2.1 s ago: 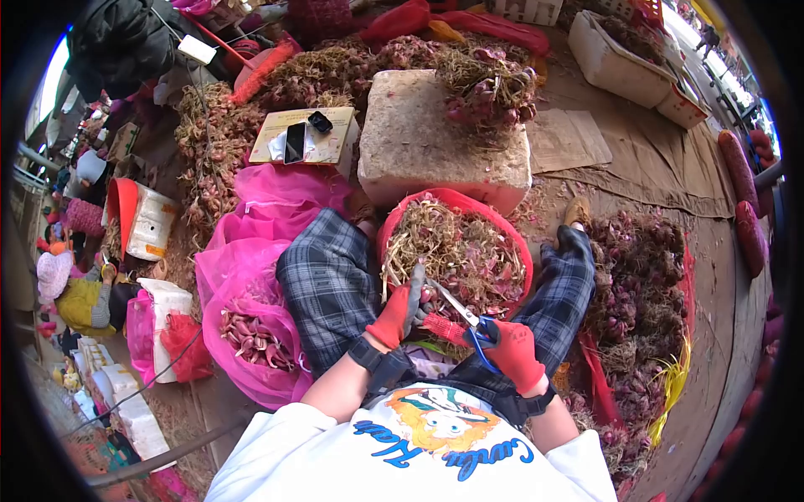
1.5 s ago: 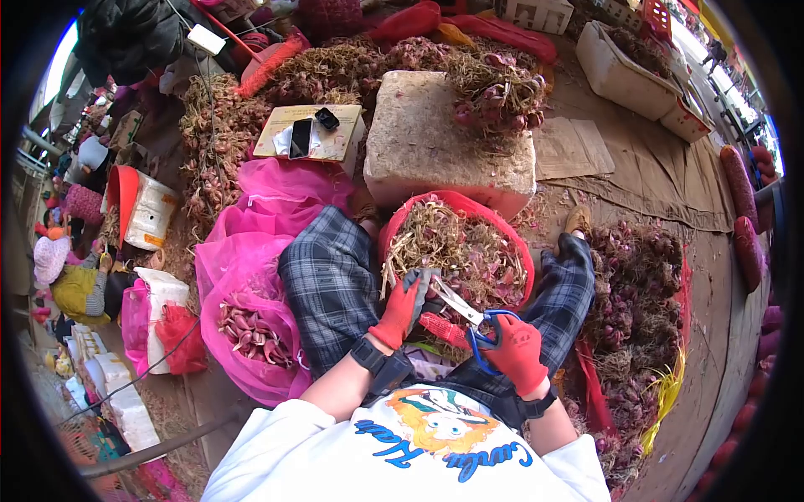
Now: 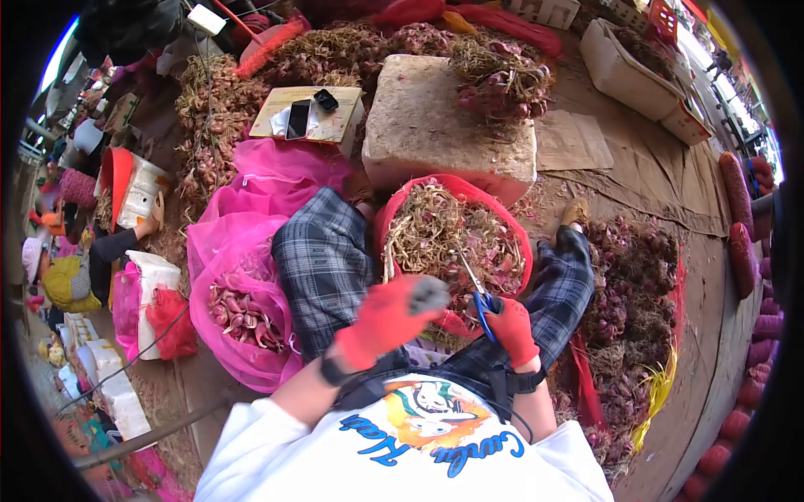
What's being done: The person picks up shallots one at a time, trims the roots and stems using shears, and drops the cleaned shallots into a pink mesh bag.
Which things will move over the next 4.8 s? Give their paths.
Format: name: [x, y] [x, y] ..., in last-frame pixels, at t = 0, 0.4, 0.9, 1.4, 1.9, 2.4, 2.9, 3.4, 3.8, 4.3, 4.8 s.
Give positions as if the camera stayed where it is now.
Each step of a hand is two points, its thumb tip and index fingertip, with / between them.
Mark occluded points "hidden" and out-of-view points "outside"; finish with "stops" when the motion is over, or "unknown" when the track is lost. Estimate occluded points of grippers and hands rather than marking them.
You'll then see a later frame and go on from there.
blue-handled shears: [480, 295] [504, 299] [499, 246] [503, 250] [486, 249] [511, 252] [520, 246] [495, 259] [495, 265] [487, 300] [485, 303]
small purple shallot: hidden [448, 265] [458, 264] [463, 267] [457, 268] [457, 260] [471, 251] [459, 265] [462, 273] [446, 260] [444, 269]
left hand: [438, 304]/[440, 286] [449, 285]/[438, 250] [451, 284]/[448, 253] [449, 277]/[457, 259] [448, 272]/[453, 259] [444, 261]/[451, 249] [464, 267]/[461, 250] [445, 260]/[455, 255] [459, 277]/[465, 265] [441, 272]/[448, 254] [443, 277]/[450, 263]
right hand: [476, 308]/[487, 309] [496, 313]/[496, 309] [478, 265]/[474, 251] [485, 268]/[481, 256] [474, 257]/[468, 253] [491, 260]/[487, 252] [496, 258]/[495, 247] [472, 271]/[471, 264] [475, 279]/[467, 280] [479, 315]/[496, 307] [484, 321]/[497, 308]

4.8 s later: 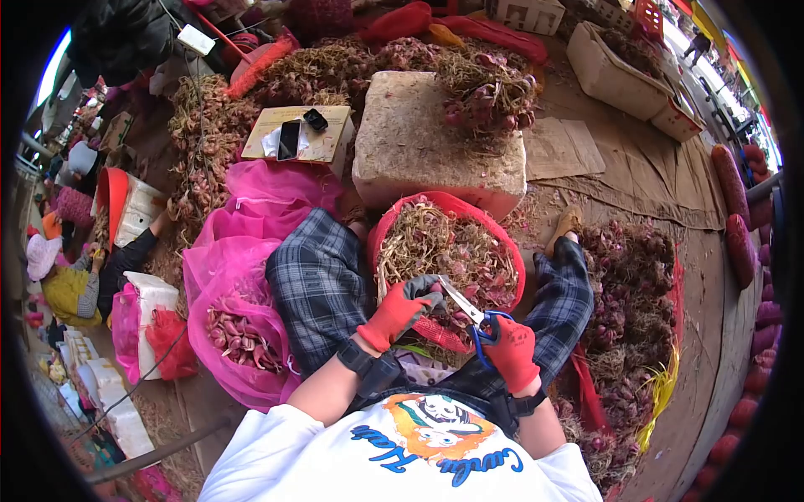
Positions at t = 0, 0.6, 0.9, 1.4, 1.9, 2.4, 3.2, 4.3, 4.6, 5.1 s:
blue-handled shears: [479, 319] [475, 323] [487, 320] [456, 297] [497, 285] [488, 288] [481, 263] [491, 271] [491, 269] [526, 276]
left hand: [435, 296]/[442, 281] [431, 302]/[437, 271] [430, 303]/[434, 278] [217, 324]/[198, 310] [449, 301]/[454, 283] [440, 306]/[447, 287] [447, 272]/[459, 281] [444, 265]/[453, 281] [456, 280]/[460, 271] [454, 281]/[450, 255]
right hand: [478, 336]/[491, 323] [472, 342]/[483, 327] [480, 338]/[487, 324] [460, 315]/[467, 300] [478, 311]/[477, 303] [466, 306]/[464, 292] [465, 279]/[464, 271] [472, 280]/[470, 270] [468, 279]/[471, 267] [504, 276]/[504, 272]

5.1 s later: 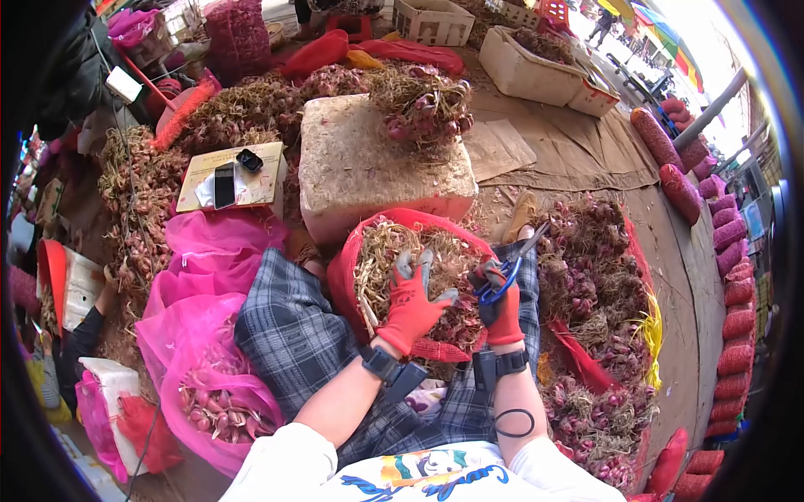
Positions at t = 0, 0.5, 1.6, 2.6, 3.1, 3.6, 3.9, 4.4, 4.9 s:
blue-handled shears: [513, 264] [459, 293] [457, 318] [460, 326] [453, 331] [449, 328] [446, 332] [463, 317] [452, 269]
small purple shallot: hidden [438, 302] [423, 290] [414, 287] [416, 289] [414, 284] [417, 283] [417, 284] [424, 295]
left hand: [443, 289]/[432, 265] [432, 292]/[438, 290] [407, 288]/[412, 289] [413, 299]/[411, 272] [415, 303]/[413, 270] [412, 298]/[409, 263] [414, 299]/[417, 263] [404, 275]/[418, 276] [418, 280]/[430, 296]
right hand: [492, 270]/[490, 267] [444, 304]/[448, 294] [447, 337]/[466, 322] [452, 344]/[465, 336] [444, 343]/[451, 345] [442, 343]/[446, 341] [440, 345]/[442, 343] [453, 333]/[461, 327] [434, 287]/[432, 289]

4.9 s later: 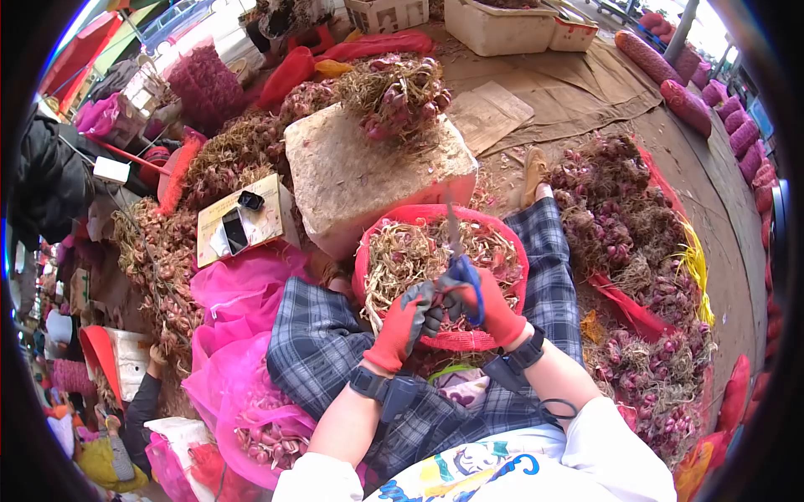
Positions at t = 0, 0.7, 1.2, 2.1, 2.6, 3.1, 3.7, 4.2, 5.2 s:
blue-handled shears: [459, 260] [468, 274] [482, 305] [466, 277] [465, 280] [485, 258] [483, 259] [491, 251] [466, 268]
small purple shallot: [436, 294] [431, 288] [425, 282] [429, 283] [446, 290] [444, 289] [458, 290] [444, 287] [437, 287]
left hand: [424, 281]/[444, 292] [419, 278]/[436, 279] [410, 279]/[425, 271] [425, 292]/[424, 269] [446, 311]/[444, 280] [440, 295]/[448, 291] [443, 311]/[446, 288] [428, 284]/[441, 280] [426, 286]/[437, 274]
right hand: [444, 283]/[443, 285] [462, 288]/[470, 279] [485, 325]/[498, 308] [450, 297]/[446, 285] [453, 296]/[456, 284] [470, 286]/[458, 279] [470, 282]/[463, 283] [466, 275]/[465, 268] [446, 290]/[449, 276]

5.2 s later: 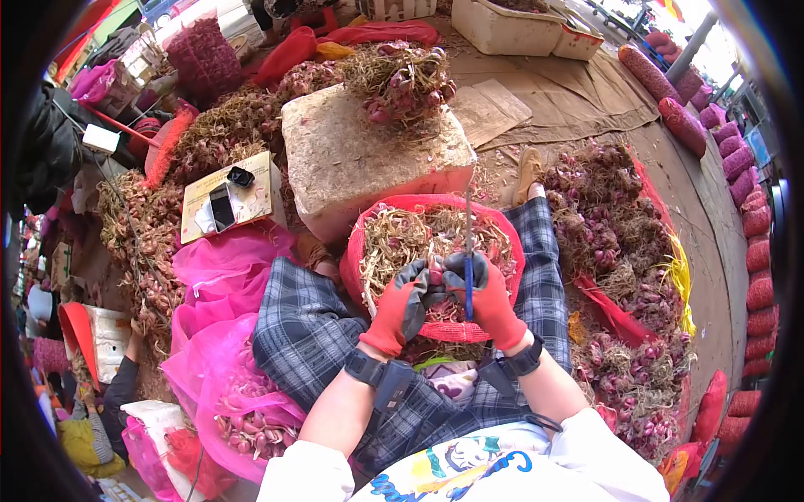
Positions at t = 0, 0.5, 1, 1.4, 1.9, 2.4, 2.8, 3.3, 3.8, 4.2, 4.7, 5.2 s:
blue-handled shears: [469, 257] [476, 251] [486, 252] [479, 250] [475, 257] [486, 248] [481, 248] [452, 272] [481, 263] [466, 259] [482, 253] [466, 297]
small purple shallot: [436, 275] [442, 271] [442, 279] [441, 278] [432, 272] [448, 276] [445, 283] [436, 285] [427, 271] [435, 270] [437, 280] [410, 264]
left hand: [424, 273]/[435, 262] [437, 284]/[438, 265] [428, 280]/[438, 267] [426, 278]/[435, 267] [420, 280]/[426, 268] [451, 294]/[446, 272] [427, 279]/[441, 278] [427, 285]/[439, 276] [409, 266]/[418, 268] [426, 273]/[429, 257] [428, 273]/[435, 268] [392, 262]/[397, 257]
right hand: [447, 278]/[451, 264] [454, 275]/[457, 261] [465, 268]/[461, 265] [458, 270]/[453, 258] [457, 276]/[458, 260] [464, 265]/[460, 260] [458, 265]/[458, 260] [440, 295]/[446, 277] [463, 277]/[467, 267] [443, 277]/[449, 266] [459, 277]/[460, 270] [465, 320]/[482, 302]

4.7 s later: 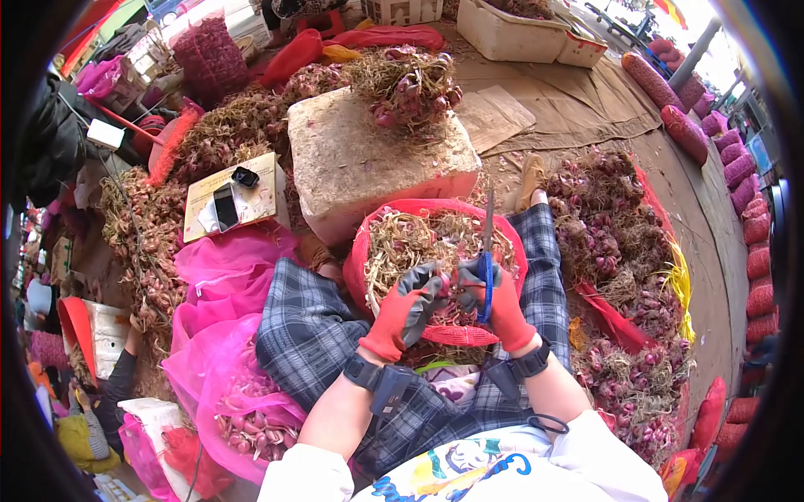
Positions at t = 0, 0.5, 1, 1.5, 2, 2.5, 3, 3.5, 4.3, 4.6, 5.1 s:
blue-handled shears: [486, 257] [470, 300] [482, 303] [496, 259] [462, 208] [487, 212] [500, 249] [507, 211] [488, 235] [509, 223] [512, 249]
small purple shallot: [442, 284] [416, 268] [420, 268] [348, 333] hidden hidden hidden hidden hidden hidden hidden
bunch of shallots with dry stems: [400, 243] [400, 243] [400, 243] [400, 243] [400, 243] [400, 243] [406, 244] [363, 200] [457, 265] [440, 254] [458, 242]
left hand: [433, 276]/[439, 271] [397, 265]/[403, 260] [415, 272]/[414, 246] [333, 346]/[341, 322] [224, 403]/[210, 401] [372, 275]/[363, 252] [386, 242]/[367, 213] [340, 236]/[347, 219] [466, 316]/[461, 310] [445, 291]/[408, 265] [427, 258]/[396, 219]
right hand: [463, 281]/[465, 274] [468, 324]/[485, 306] [473, 323]/[477, 313] [503, 282]/[497, 272] [465, 233]/[466, 220] [494, 225]/[496, 208] [514, 261]/[517, 252] [516, 224]/[525, 216] [500, 250]/[509, 233] [522, 245]/[527, 223] [519, 261]/[524, 248]

